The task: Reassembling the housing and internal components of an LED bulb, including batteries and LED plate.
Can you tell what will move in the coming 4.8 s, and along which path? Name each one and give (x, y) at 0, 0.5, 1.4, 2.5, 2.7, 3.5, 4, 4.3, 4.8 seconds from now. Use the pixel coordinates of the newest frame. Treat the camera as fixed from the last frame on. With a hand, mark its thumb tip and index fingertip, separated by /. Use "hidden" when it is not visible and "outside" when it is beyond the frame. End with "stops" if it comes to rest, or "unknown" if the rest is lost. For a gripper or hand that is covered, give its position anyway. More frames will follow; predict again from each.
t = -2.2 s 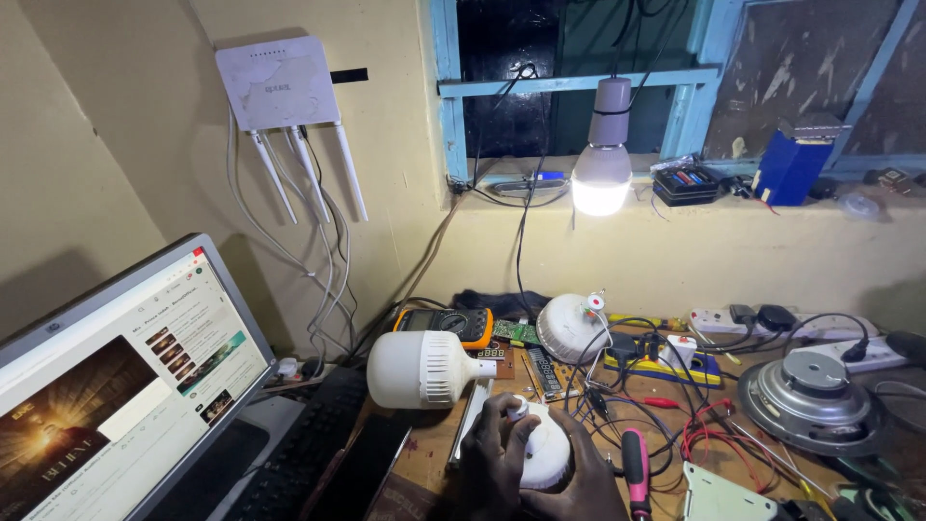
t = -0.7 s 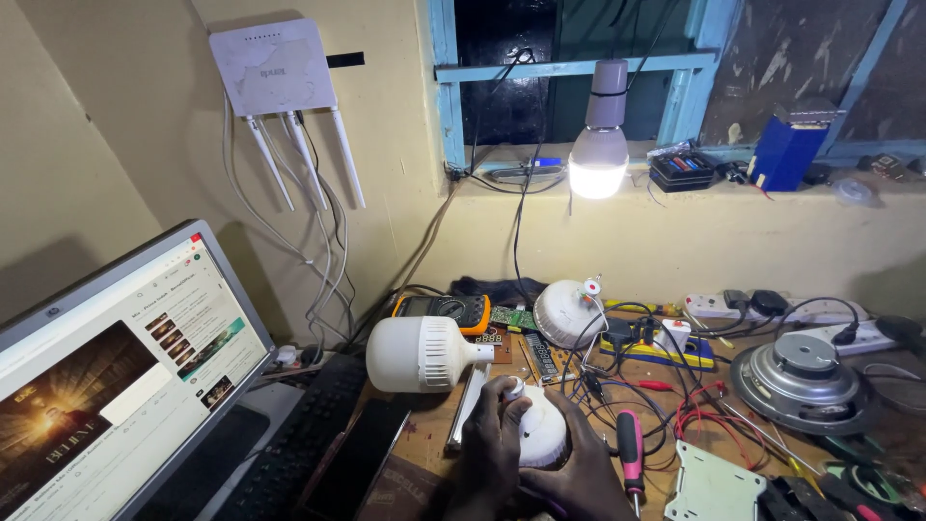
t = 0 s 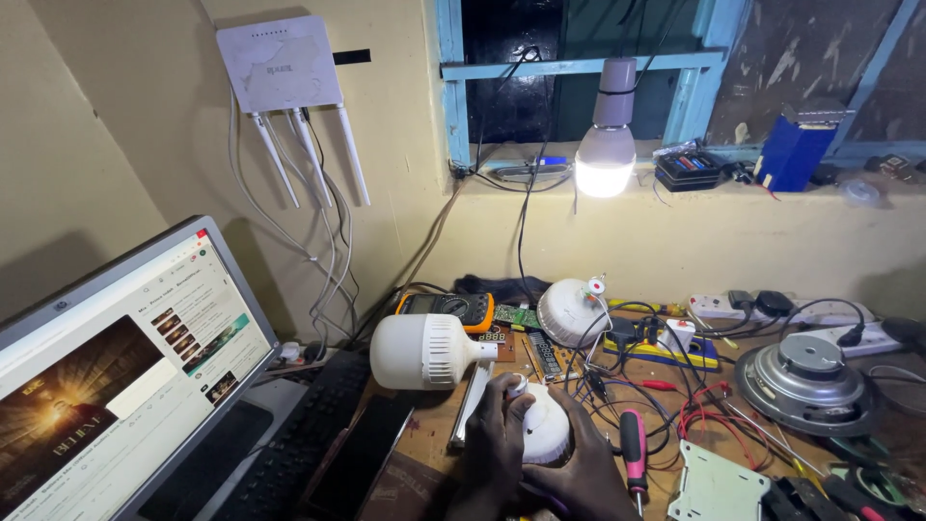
white LED bulb housing with wires: (538, 423) (540, 423) (537, 421) (553, 400) (548, 386) (530, 390) (530, 387) (533, 385) (518, 380)
purple battery pack on round LED plate: (547, 499) (547, 499) (547, 499) (547, 499) (547, 499) (547, 499) (547, 499) (547, 499) (546, 477)
left hand: (525, 397)/(519, 381) (526, 400)/(520, 385) (515, 397)/(509, 375) (521, 398)/(499, 362) (539, 415)/(511, 356) (496, 376)/(489, 365) (493, 375)/(488, 365) (499, 388)/(481, 368) (526, 418)/(515, 426)
right hand: (515, 466)/(550, 390) (523, 470)/(550, 391) (518, 477)/(548, 391) (531, 432)/(569, 382) (575, 394)/(568, 377) (565, 407)/(567, 383) (575, 406)/(580, 381) (564, 428)/(570, 391) (540, 508)/(569, 418)

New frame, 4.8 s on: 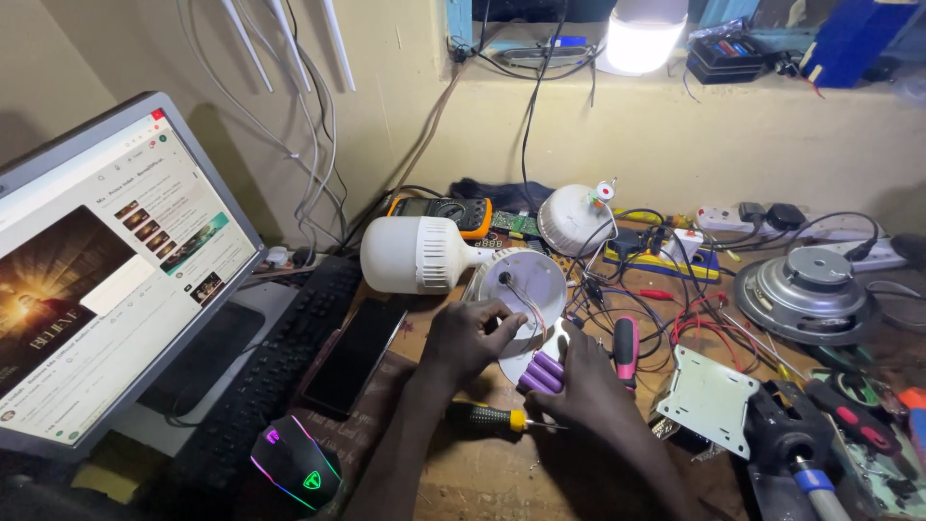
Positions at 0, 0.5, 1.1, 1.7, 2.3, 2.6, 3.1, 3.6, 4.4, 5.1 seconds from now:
purple battery pack on round LED plate: (543, 370) (553, 355) (548, 357) (543, 369) stops
left hand: (521, 318)/(509, 325) (529, 347)/(527, 326) (519, 319)/(521, 307) (493, 297)/(503, 285) (474, 279)/(477, 268) (466, 278)/(471, 269) (467, 276)/(467, 270) (460, 281)/(468, 278) (472, 290)/(478, 275) (470, 279)/(474, 278)
right hand: (529, 400)/(563, 320) (535, 381)/(573, 313) (534, 377)/(566, 314) (507, 311)/(499, 279) (493, 287)/(486, 279) (490, 286)/(487, 277) (482, 283)/(478, 275) (483, 284)/(484, 282) (492, 277)/(486, 272) (489, 276)/(486, 273)

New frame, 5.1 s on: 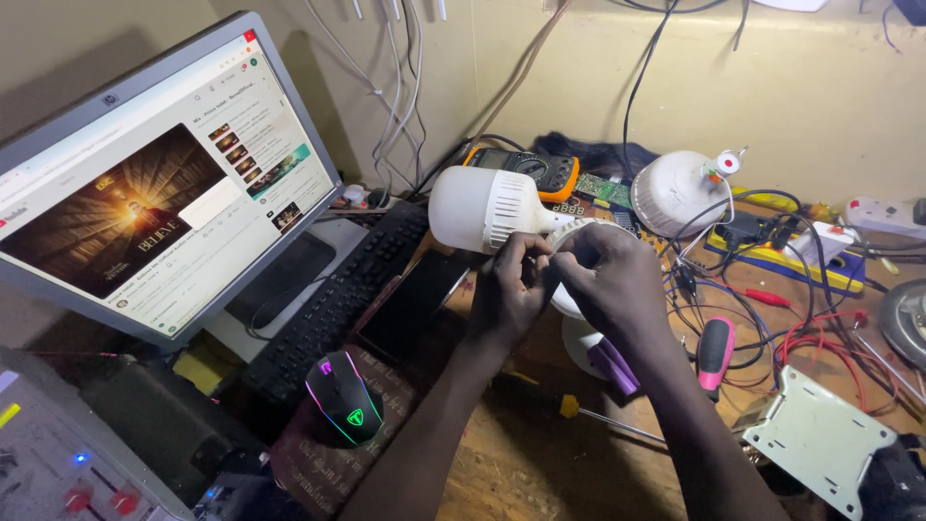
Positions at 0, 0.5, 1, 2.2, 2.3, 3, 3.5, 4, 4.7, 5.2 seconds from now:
white USB cable: hidden hidden hidden outside outside outside outside outside (864, 171) (860, 238)
left hand: (543, 253)/(547, 252) (553, 256)/(560, 258) (562, 265)/(569, 259) (599, 290)/(605, 314) (601, 297)/(606, 320) (626, 306)/(619, 343) (674, 329)/(656, 356) (906, 379)/(867, 251) (624, 134)/(651, 148) (638, 134)/(660, 136)
right hand: (565, 251)/(562, 247) (572, 259)/(568, 255) (598, 265)/(593, 259) (621, 309)/(618, 298) (620, 317)/(620, 304) outside outside outside outside outside

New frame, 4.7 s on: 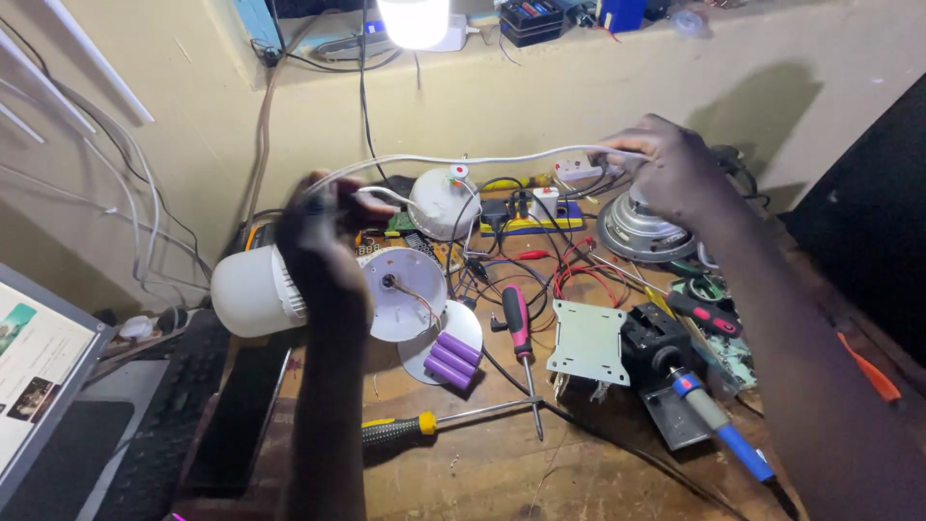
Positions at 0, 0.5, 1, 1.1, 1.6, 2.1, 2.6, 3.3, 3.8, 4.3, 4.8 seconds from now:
white USB cable: (477, 159) (502, 202) (387, 243) (401, 266) (404, 299) (448, 277) (479, 290) (482, 273) (554, 289) stops
left hand: (326, 182)/(359, 185) (341, 178)/(363, 174) (378, 220)/(409, 183) (357, 224)/(386, 205) (339, 229)/(364, 214) (392, 242)/(399, 221) (456, 261)/(448, 231) (405, 230)/(414, 202) (400, 207)/(403, 182) stops
right hand: (608, 158)/(595, 157) (636, 122)/(647, 131) (407, 277)/(384, 245) (425, 229)/(403, 245) (448, 291)/(442, 302) (548, 221)/(515, 209) (563, 176)/(560, 173) (552, 174)/(551, 180) (540, 174)/(540, 168) (541, 183)/(539, 177) (555, 182)/(544, 166)

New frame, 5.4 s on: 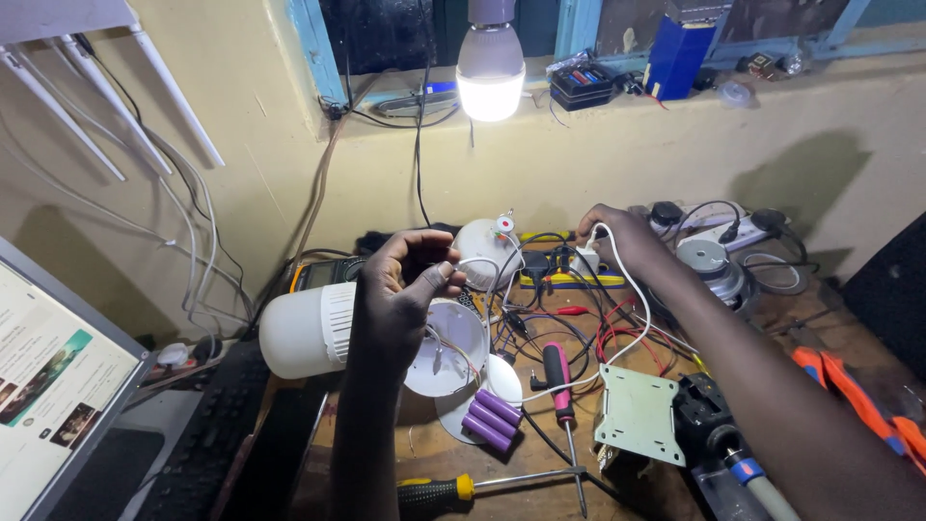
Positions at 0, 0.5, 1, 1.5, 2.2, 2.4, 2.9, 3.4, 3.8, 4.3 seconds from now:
white LED bulb housing with wires: (444, 347) (444, 347) (444, 347) (423, 355) (434, 354) (426, 386) (435, 390) (429, 404) stops
white USB cable: (611, 359) (595, 360) (623, 331) (624, 327) (625, 333) (627, 330) (627, 334) stops
left hand: (451, 262)/(449, 238) (455, 253)/(454, 233) (422, 280)/(395, 271) (389, 344)/(392, 324) (372, 353)/(388, 314) (388, 350)/(398, 330) (413, 340)/(398, 332) (420, 343)/(403, 340) (415, 352)/(396, 346) (429, 348)/(405, 344)
right hand: (593, 249)/(580, 234) (612, 224)/(595, 208) (481, 298)/(475, 309) (468, 301)/(476, 289) (491, 301)/(492, 295) (477, 301)/(478, 296) (456, 315)/(461, 298) (411, 339)/(418, 320) (406, 341)/(423, 332) (414, 338)/(428, 332)

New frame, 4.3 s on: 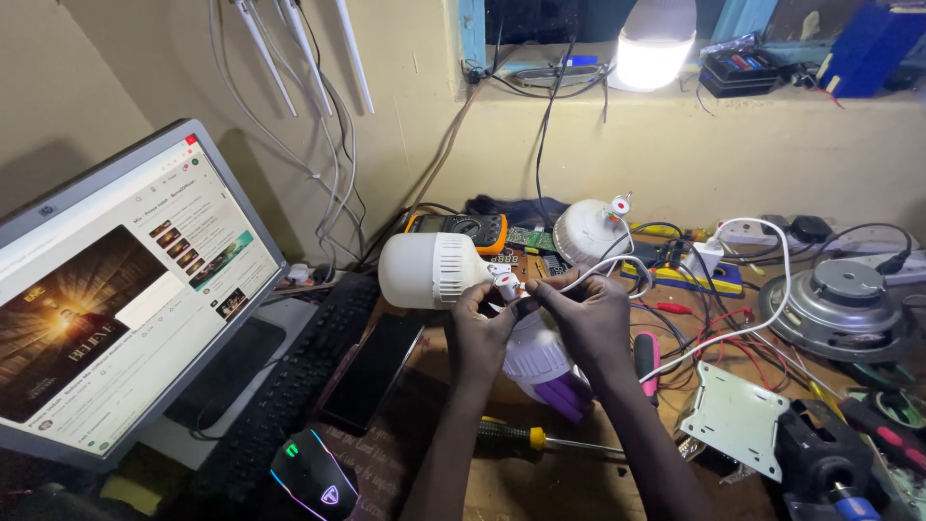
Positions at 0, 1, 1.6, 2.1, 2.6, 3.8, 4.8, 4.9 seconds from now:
white LED bulb housing with wires: (532, 346) (535, 342) (538, 343) (524, 323) (532, 308) (530, 319) stops
left hand: (535, 297)/(512, 290) (539, 299)/(505, 291) (526, 299)/(501, 297) (511, 279)/(488, 291) (520, 285)/(507, 258) (493, 233)/(523, 254) (520, 273)/(517, 248) (522, 274)/(519, 249)
right hand: (526, 283)/(539, 282) (518, 287)/(529, 282) (515, 290)/(526, 285) (518, 341)/(537, 274) (537, 314)/(556, 283) (542, 334)/(557, 286) (548, 257)/(542, 255) (542, 260)/(539, 261)

